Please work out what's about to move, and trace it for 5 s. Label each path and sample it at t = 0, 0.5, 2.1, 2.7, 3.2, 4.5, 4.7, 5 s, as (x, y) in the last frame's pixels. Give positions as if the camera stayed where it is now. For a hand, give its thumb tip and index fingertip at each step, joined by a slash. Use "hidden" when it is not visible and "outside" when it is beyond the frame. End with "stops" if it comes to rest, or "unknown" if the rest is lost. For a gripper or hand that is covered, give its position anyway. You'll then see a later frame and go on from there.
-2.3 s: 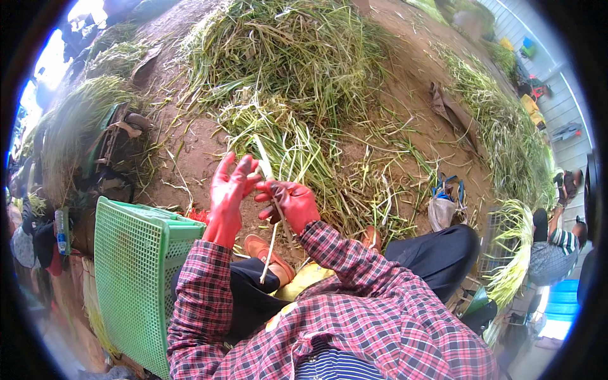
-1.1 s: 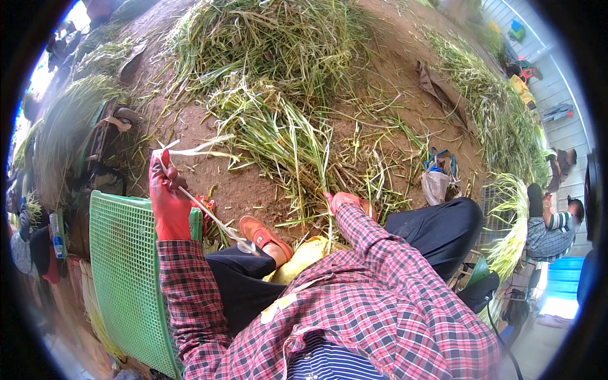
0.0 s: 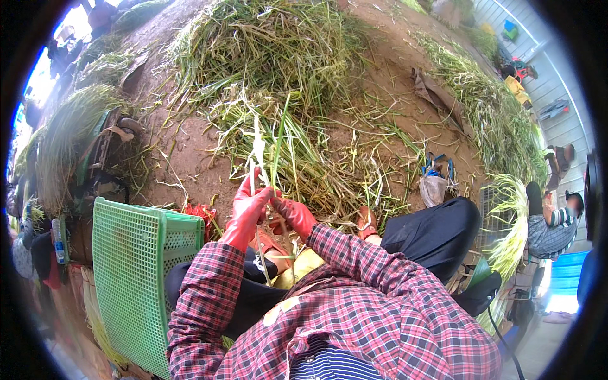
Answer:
bunch of peeled white stalks: (254, 185) (214, 173) (206, 171) (243, 178) (156, 161) (176, 169) (183, 157) (238, 188)
leafy green stalk: (275, 176) (257, 183) hidden hidden hidden hidden hidden hidden
leafy green stalk: hidden hidden hidden hidden hidden (289, 165) (283, 166) (261, 196)
loose pile of unpeeled green stalks: (290, 157) (290, 157) (290, 157) (290, 157) (279, 152) (326, 151) stops
left hand: (270, 187)/(258, 170) (223, 164)/(216, 151) (191, 160)/(189, 151) (252, 168)/(265, 177) (174, 144)/(187, 135) (187, 155)/(201, 145) (214, 159)/(230, 157) (260, 188)/(266, 192)
right hand: (274, 200)/(267, 207) (290, 190)/(283, 192) (276, 217)/(264, 211) (261, 213)/(254, 217) (295, 155)/(313, 148) (292, 182)/(301, 182) (286, 183)/(285, 186) (280, 232)/(282, 224)

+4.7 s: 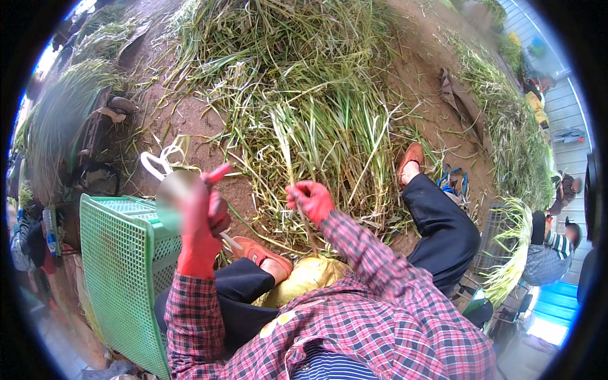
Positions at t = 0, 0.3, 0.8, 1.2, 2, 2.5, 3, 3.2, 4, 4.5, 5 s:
bunch of peeled white stalks: (166, 173) (235, 205) (231, 197) (183, 186) (225, 194) (134, 181) (180, 191) (196, 190) (218, 208) (241, 211) (235, 212)
leafy green stalk: (290, 171) (262, 214) (272, 212) (240, 215) (249, 198) (207, 208) hidden hidden hidden hidden hidden
leafy green stalk: hidden hidden hidden hidden hidden hidden (334, 164) (312, 170) (288, 194) (268, 203) (266, 206)
left hand: (204, 179)/(226, 170) (261, 209)/(268, 209) (251, 202)/(251, 187) (203, 185)/(207, 169) (248, 202)/(246, 191) (140, 182)/(136, 167) (175, 181)/(176, 162) (190, 181)/(198, 166) (240, 205)/(245, 196) (270, 215)/(264, 204) (264, 213)/(261, 199)
right hand: (291, 192)/(290, 194) (281, 256)/(283, 244) (279, 216)/(271, 216) (336, 215)/(333, 214) (260, 213)/(255, 214) (325, 240)/(323, 235) (315, 185)/(322, 185) (309, 196)/(315, 200) (292, 230)/(297, 227) (278, 227)/(276, 223) (284, 217)/(275, 219)

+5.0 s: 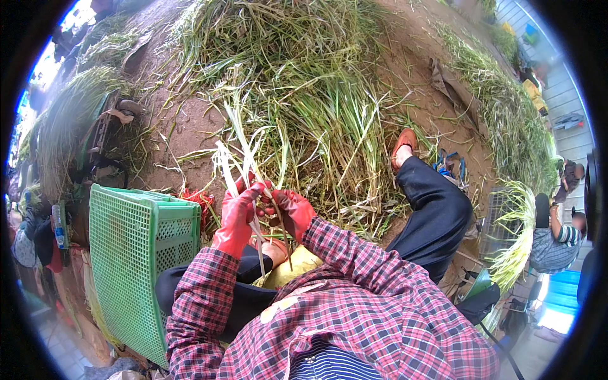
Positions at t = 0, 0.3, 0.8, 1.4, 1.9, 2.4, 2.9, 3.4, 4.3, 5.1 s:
bunch of peeled white stalks: (231, 185) (245, 195) (227, 182) (189, 174) (155, 175) (187, 182) (224, 197) (252, 195) (245, 186) (201, 183)
leafy green stalk: (259, 180) (258, 176) (256, 185) (239, 181) (210, 185) hidden hidden hidden hidden hidden
left hand: (257, 185)/(255, 174) (263, 199)/(264, 195) (251, 180)/(247, 174) (209, 165)/(201, 156) (148, 163)/(145, 154) (164, 159)/(162, 150) (226, 186)/(229, 179) (248, 198)/(268, 192) (264, 196)/(268, 191) (221, 178)/(229, 170)
right hand: (276, 191)/(269, 195) (277, 192)/(276, 189) (269, 195)/(266, 198) (271, 183)/(263, 187) (332, 203)/(332, 200) (251, 244)/(244, 250) (281, 196)/(275, 198) (277, 221)/(276, 225) (252, 180)/(261, 174) (310, 224)/(311, 220)

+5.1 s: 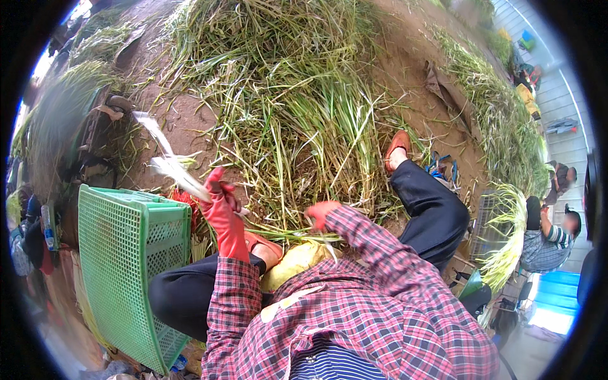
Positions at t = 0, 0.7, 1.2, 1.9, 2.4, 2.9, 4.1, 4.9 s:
bunch of peeled white stalks: (193, 185) (227, 189) (238, 189) (126, 203) (160, 198) (227, 189) (234, 187) (135, 197)
leafy green stalk: hidden (279, 182) (264, 189) (207, 220) hidden hidden hidden hidden
leafy green stalk: hidden hidden hidden hidden (278, 168) (275, 194) (268, 201) (253, 200)
left hand: (214, 181)/(222, 172) (258, 190)/(260, 187) (263, 200)/(260, 193) (125, 198)/(117, 185) (157, 189)/(156, 171) (249, 189)/(248, 180) (255, 188)/(249, 172) (143, 193)/(131, 181)
right hand: (303, 226)/(304, 222) (282, 211)/(291, 211) (270, 192)/(261, 199) (334, 207)/(338, 202) (277, 180)/(272, 181) (280, 222)/(270, 220) (270, 198)/(261, 205) (325, 204)/(325, 207)

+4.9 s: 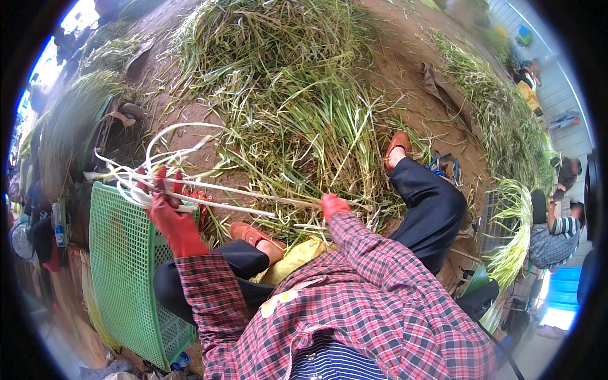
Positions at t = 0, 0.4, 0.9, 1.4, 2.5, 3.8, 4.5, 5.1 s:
bunch of peeled white stalks: (147, 185) (185, 182) (186, 183) (194, 180) (225, 185) (191, 172) (227, 185) (251, 188)
leafy green stalk: (257, 195) (243, 201) (259, 194) (249, 198) hidden hidden hidden hidden
handful of leafy green stalks: hidden hidden hidden hidden hidden (296, 150) (295, 181) (284, 194)
left hand: (156, 181)/(144, 172) (188, 174)/(179, 161) (183, 177)/(173, 163) (187, 174)/(178, 160) (235, 178)/(239, 176) (212, 169)/(208, 147) (247, 181)/(254, 172) (271, 189)/(272, 181)
right hand: (327, 203)/(328, 206) (276, 181)/(264, 177) (309, 198)/(307, 201) (285, 227)/(280, 225) (279, 181)/(273, 197) (301, 164)/(295, 160) (302, 201)/(304, 195) (278, 194)/(270, 209)

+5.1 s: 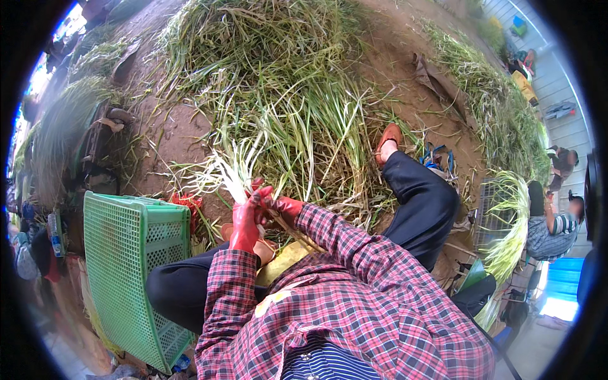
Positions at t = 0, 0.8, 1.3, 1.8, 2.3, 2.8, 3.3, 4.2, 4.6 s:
bunch of peeled white stalks: (237, 190) (102, 218) (221, 185) (224, 179) (168, 181) (191, 180) (158, 198) (200, 186) (222, 188)
handful of leafy green stalks: (271, 195) (332, 186) (287, 186) (271, 187) (328, 194) (221, 167) (355, 193) (266, 190) (254, 206)
left hand: (257, 190)/(259, 182) (102, 211)/(98, 193) (234, 179)/(239, 176) (244, 179)/(246, 180) (181, 174)/(184, 170) (207, 184)/(213, 178) (145, 192)/(149, 174) (214, 183)/(215, 177) (242, 190)/(247, 189)
right hand: (265, 196)/(258, 210) (329, 184)/(326, 184) (292, 196)/(286, 187) (277, 200)/(273, 197) (333, 193)/(339, 197) (219, 187)/(218, 191) (348, 208)/(350, 203) (272, 201)/(270, 199) (262, 213)/(258, 213)

